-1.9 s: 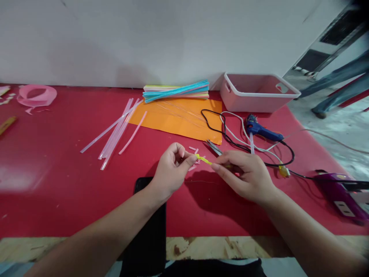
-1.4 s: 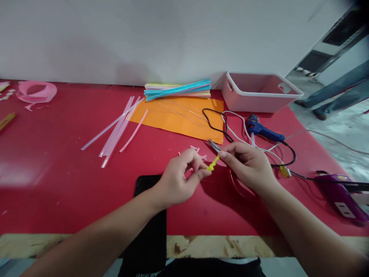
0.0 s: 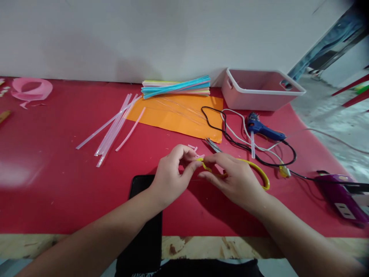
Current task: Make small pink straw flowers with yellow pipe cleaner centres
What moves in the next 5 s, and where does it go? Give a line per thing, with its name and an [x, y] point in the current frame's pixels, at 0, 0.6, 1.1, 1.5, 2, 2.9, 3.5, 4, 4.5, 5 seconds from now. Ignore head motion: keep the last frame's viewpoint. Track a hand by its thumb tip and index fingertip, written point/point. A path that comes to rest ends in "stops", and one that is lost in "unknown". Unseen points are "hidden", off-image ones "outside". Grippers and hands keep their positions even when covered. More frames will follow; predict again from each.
yellow pipe cleaner: [205, 165] [205, 161] [204, 166] [196, 161] [203, 167] [199, 158] [197, 163] [206, 161] [207, 163] [211, 166]
left hand: [201, 162]/[194, 159] [205, 159]/[208, 155] [204, 165]/[202, 165] [198, 152]/[192, 159] [202, 156]/[194, 162] [195, 148]/[190, 153] [199, 152]/[193, 158] [205, 158]/[199, 165] [201, 160]/[204, 169] [210, 173]/[196, 185]
right hand: [204, 168]/[204, 163] [214, 164]/[208, 163] [211, 165]/[209, 167] [207, 172]/[201, 171] [215, 172]/[210, 174] [203, 168]/[201, 164] [203, 174]/[195, 171] [215, 161]/[209, 159] [213, 167]/[209, 167] [218, 163]/[214, 164]

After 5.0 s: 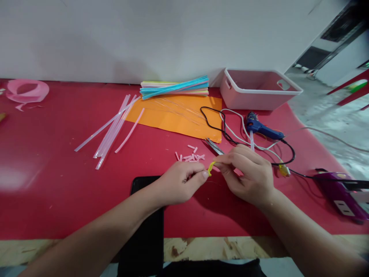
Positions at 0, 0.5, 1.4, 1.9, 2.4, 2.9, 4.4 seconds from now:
yellow pipe cleaner: [212, 166] [207, 162] [215, 167] [213, 164] [202, 167] [214, 164] [210, 165]
left hand: [211, 173]/[197, 186] [204, 157]/[192, 174] [211, 179]/[198, 188] [206, 163]/[195, 181] [198, 152]/[195, 168] [202, 155]/[201, 165] [204, 165]/[204, 173]
right hand: [219, 163]/[214, 164] [220, 163]/[211, 165] [228, 161]/[220, 162] [226, 163]/[220, 164] [219, 188]/[214, 194] [209, 168]/[210, 162] [217, 161]/[214, 163]

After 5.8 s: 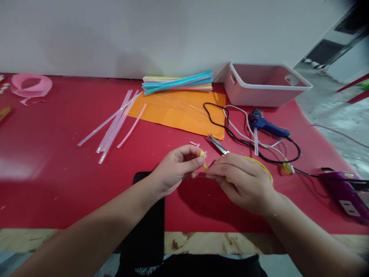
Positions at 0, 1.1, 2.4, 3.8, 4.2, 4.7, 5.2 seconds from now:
yellow pipe cleaner: [205, 165] [194, 149] [223, 164] [222, 164] [225, 162] [222, 162] [215, 163]
short thin wire: [201, 177] [201, 177] hidden [199, 146] [197, 146] [199, 147] [193, 139]
left hand: [211, 160]/[201, 159] [157, 123]/[153, 123] [199, 167]/[199, 168] [214, 155]/[203, 156] [211, 148]/[201, 150] [215, 156]/[205, 157] [199, 141]/[199, 143]
right hand: [215, 174]/[208, 176] [236, 175]/[236, 182] [220, 167]/[212, 171] [212, 168]/[215, 174] [213, 163]/[215, 168] [214, 163]/[215, 167] [208, 165]/[207, 164]

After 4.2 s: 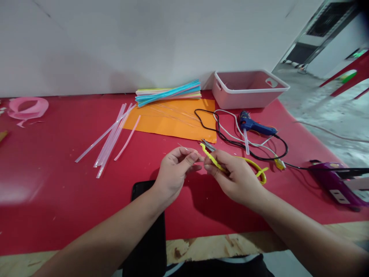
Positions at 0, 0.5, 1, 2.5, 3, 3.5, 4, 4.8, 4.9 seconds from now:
yellow pipe cleaner: [217, 165] [215, 165] [208, 167] [210, 164] [217, 157] [203, 166] [206, 175] [210, 158] [214, 161]
short thin wire: [189, 152] [191, 153] [185, 146] hidden hidden hidden hidden hidden [216, 176]
left hand: [202, 153]/[194, 156] [207, 160]/[198, 162] [191, 148]/[191, 149] [204, 177]/[207, 182] [199, 160]/[199, 166] [197, 158]/[196, 164] [201, 166]/[201, 171] [199, 163]/[199, 167] [205, 175]/[206, 178]
right hand: [206, 166]/[210, 171] [207, 167]/[209, 170] [202, 169]/[202, 168] [214, 161]/[213, 164] [219, 160]/[217, 161] [216, 171]/[212, 173] [215, 178]/[215, 180] [219, 156]/[218, 158] [219, 153]/[222, 156]

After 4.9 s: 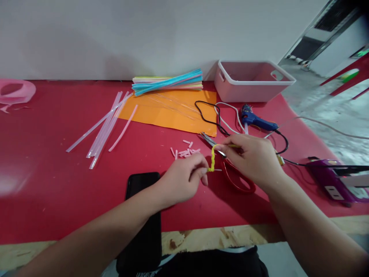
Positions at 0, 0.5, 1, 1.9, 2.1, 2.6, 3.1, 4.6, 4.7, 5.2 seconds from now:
yellow pipe cleaner: [213, 155] [208, 147] [207, 163] [206, 153] [214, 161] [207, 155] [208, 159] [208, 163] [207, 160] [213, 167]
left hand: [203, 168]/[205, 172] [194, 150]/[193, 154] [193, 155]/[194, 159] [197, 153]/[196, 157] [207, 162]/[206, 168] [202, 159]/[203, 162] [207, 160]/[204, 162] [204, 163]/[203, 166] [203, 156]/[201, 159] [212, 174]/[210, 177]
right hand: [218, 147]/[222, 150] [221, 152]/[220, 155] [218, 168]/[217, 173] [217, 166]/[215, 169] [222, 158]/[214, 160] [211, 160]/[209, 162] [213, 160]/[207, 162] [218, 166]/[214, 169] [218, 168]/[215, 171] [216, 160]/[211, 162]

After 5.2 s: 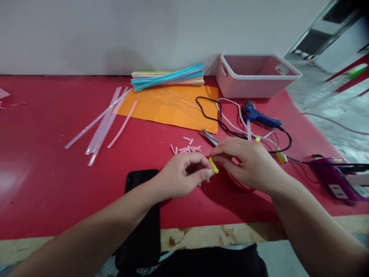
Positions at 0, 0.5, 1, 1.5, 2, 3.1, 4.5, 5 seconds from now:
yellow pipe cleaner: [213, 165] [211, 151] [212, 154] [217, 159] [205, 155] [206, 154] [216, 153] [217, 154]
left hand: [212, 172]/[210, 174] [209, 162]/[207, 165] [212, 163]/[208, 165] [214, 168]/[211, 175] [205, 152]/[202, 159] [207, 151]/[200, 156] [199, 164]/[199, 174] [206, 169]/[206, 181]
right hand: [216, 157]/[211, 159] [215, 157]/[207, 148] [211, 158]/[206, 151] [215, 155]/[219, 159] [214, 165]/[210, 166] [216, 164]/[211, 162] [212, 153]/[211, 155] [212, 155]/[212, 162]

